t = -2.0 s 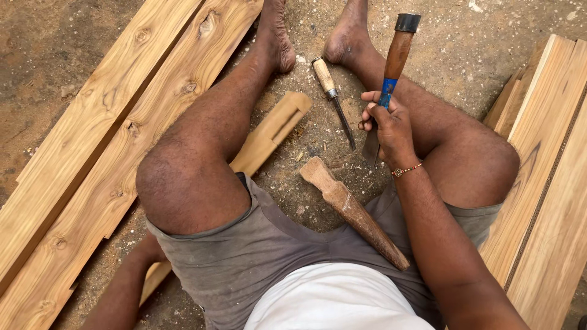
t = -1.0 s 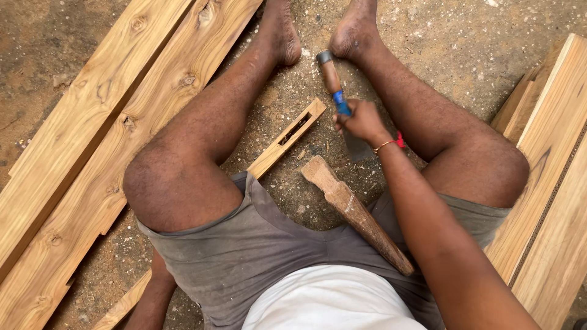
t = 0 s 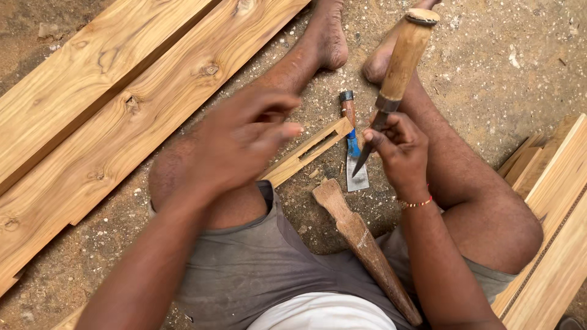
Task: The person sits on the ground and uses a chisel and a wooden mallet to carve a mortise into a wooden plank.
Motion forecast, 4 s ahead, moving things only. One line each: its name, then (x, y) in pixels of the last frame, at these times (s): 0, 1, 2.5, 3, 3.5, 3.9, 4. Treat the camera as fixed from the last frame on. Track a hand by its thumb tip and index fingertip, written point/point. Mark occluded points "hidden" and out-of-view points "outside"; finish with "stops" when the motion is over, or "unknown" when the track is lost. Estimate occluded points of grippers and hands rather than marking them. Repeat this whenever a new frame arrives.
narrow chisel with pale wooden handle: (392, 94) (365, 131) (368, 127) (355, 116) (347, 125) (349, 141) (350, 130)
wooden mallet: (362, 244) (362, 244) (355, 233) (464, 179) (453, 142) (419, 136) (441, 128)
left hand: (300, 132)/(295, 100) (408, 161)/(386, 144) (393, 160)/(385, 141) (380, 146)/(367, 131) (383, 154)/(370, 137) (389, 157)/(379, 125) (382, 155)/(366, 136)
right hand: (368, 132)/(372, 124) (324, 156)/(325, 137) (364, 87)/(374, 64) (417, 213)/(442, 145) (438, 173)/(507, 114) (430, 170)/(469, 114) (437, 167)/(498, 110)

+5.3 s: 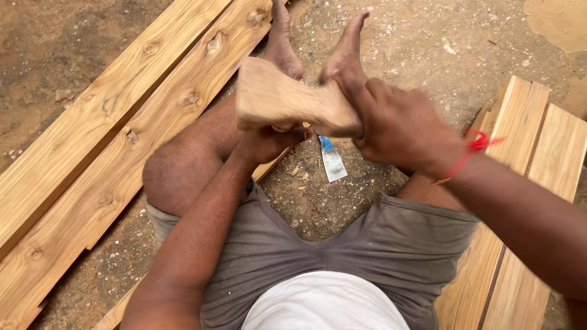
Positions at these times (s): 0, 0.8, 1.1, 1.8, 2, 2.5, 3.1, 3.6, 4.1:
narrow chisel with pale wooden handle: (283, 127) (278, 119) (278, 120) (274, 120) (272, 119) (271, 118) (275, 117) (269, 125) (272, 127)
wooden mallet: (316, 108) (453, 39) (329, 80) (433, 60) (320, 93) (319, 90) (333, 71) (310, 88) (321, 78)
left hand: (311, 136)/(304, 121) (305, 132)/(292, 130) (308, 136)/(294, 131) (299, 134)/(288, 129) (301, 133)/(290, 125) (299, 134)/(290, 124) (300, 128)/(291, 127) (296, 133)/(285, 130) (299, 136)/(287, 133)
right hand: (360, 128)/(358, 68) (356, 102)/(368, 56) (366, 111)/(361, 56) (359, 106)/(356, 68) (353, 112)/(351, 63) (356, 109)/(348, 58) (352, 108)/(360, 45) (347, 104)/(343, 56) (349, 109)/(345, 57)

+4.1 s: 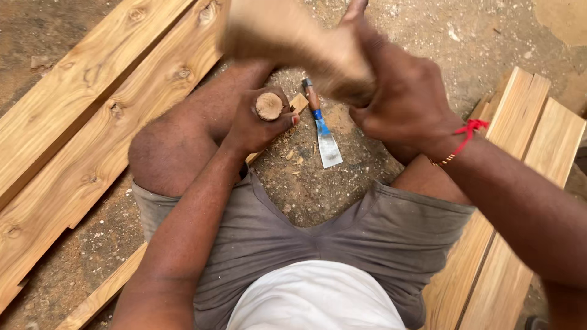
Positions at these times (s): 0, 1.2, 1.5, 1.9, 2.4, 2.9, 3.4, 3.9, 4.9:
narrow chisel with pale wooden handle: (269, 107) (272, 92) (288, 105) (276, 109) (272, 110) (263, 100) (265, 85) (257, 77) (256, 76)
wooden mallet: (326, 55) (370, 89) (394, 74) (321, 79) (343, 55) (353, 109) (341, 163) (346, 161) (347, 160)
left hand: (297, 118)/(284, 115) (309, 101)/(292, 103) (317, 111)/(302, 109) (306, 117)/(293, 110) (301, 121)/(289, 116) (297, 100)/(286, 101) (304, 96)/(284, 96) (296, 83)/(278, 90) (294, 80)/(275, 88)
right hand: (353, 91)/(354, 32) (356, 134)/(375, 81) (360, 110)/(380, 68) (356, 100)/(351, 39) (352, 96)/(362, 31) (352, 150)/(357, 99) (338, 187)/(337, 168) (341, 185)/(342, 163) (343, 186)/(343, 164)

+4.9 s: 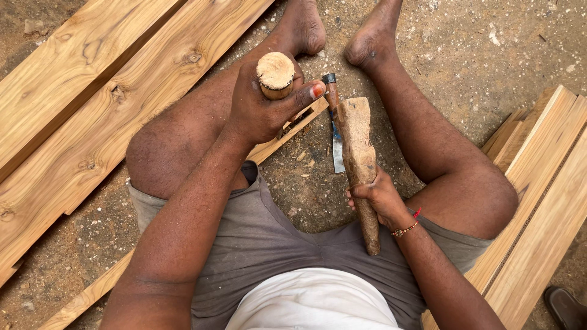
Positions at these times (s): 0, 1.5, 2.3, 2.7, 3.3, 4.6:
narrow chisel with pale wooden handle: (276, 78) (284, 95) (281, 108) (316, 91) (359, 47) (366, 30)
wooden mallet: (360, 165) (445, 47) (352, 82) (378, 122) (343, 187) (371, 177)
left hand: (320, 87)/(296, 93) (322, 108)/(306, 92) (315, 121)/(309, 110) (346, 101)/(336, 98) (388, 77)/(378, 23) (391, 63)/(388, 38)
right hand: (354, 192)/(356, 168) (374, 99)/(356, 12) (362, 130)/(377, 46) (377, 166)/(394, 105) (340, 210)/(346, 172) (362, 200)/(371, 164)

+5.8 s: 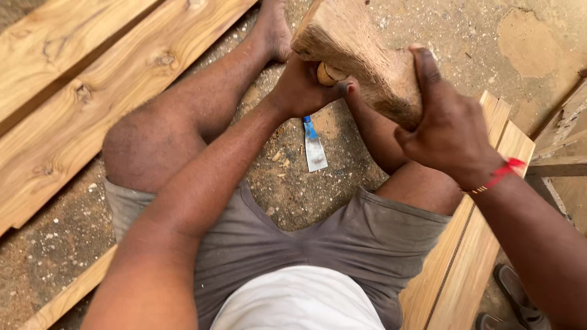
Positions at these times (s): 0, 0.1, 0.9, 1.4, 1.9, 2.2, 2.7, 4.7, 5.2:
narrow chisel with pale wooden handle: (328, 74) (333, 64) (337, 68) (322, 102) (312, 95) (311, 94) (308, 94) (294, 98) (307, 97)
wooden mallet: (378, 75) (404, 64) (437, 68) (357, 97) (361, 94) (353, 97) (354, 96) (323, 205) (323, 205)
left hand: (356, 85)/(348, 65) (358, 83)/(347, 69) (351, 93)/(348, 73) (345, 103)/(344, 87) (336, 101)/(337, 81) (334, 102)/(329, 91) (332, 96)/(325, 85) (320, 108)/(314, 101) (326, 108)/(315, 105)
right hand: (410, 118)/(433, 46) (423, 110)/(467, 32) (403, 116)/(408, 65) (386, 133)/(414, 70) (382, 138)/(401, 75) (384, 138)/(403, 79) (378, 149)/(389, 89) unknown

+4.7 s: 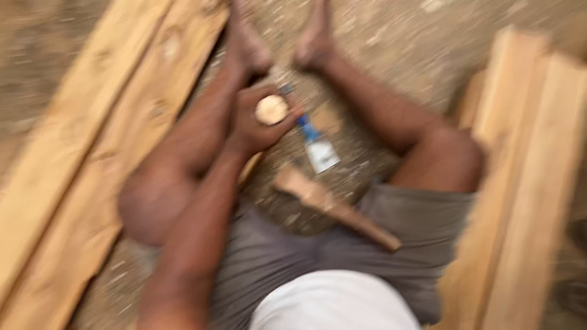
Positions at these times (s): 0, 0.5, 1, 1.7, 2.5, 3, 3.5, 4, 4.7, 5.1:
narrow chisel with pale wooden handle: (271, 110) (284, 105) (289, 101) (282, 102) (262, 53) (262, 54) (263, 53) (268, 59) (273, 80) (280, 82)
wooden mallet: (335, 207) (335, 207) (335, 207) (335, 207) (318, 198) (321, 198) (323, 199) outside (305, 53) (310, 61)
left hand: (300, 112)/(291, 108) (306, 110)/(294, 110) (308, 105)/(299, 100) (309, 105)/(297, 105) (298, 59)/(281, 62) (295, 56)/(283, 60) (297, 57)/(283, 58) (300, 64)/(287, 62) (299, 72)/(290, 57) (302, 80)/(292, 62)

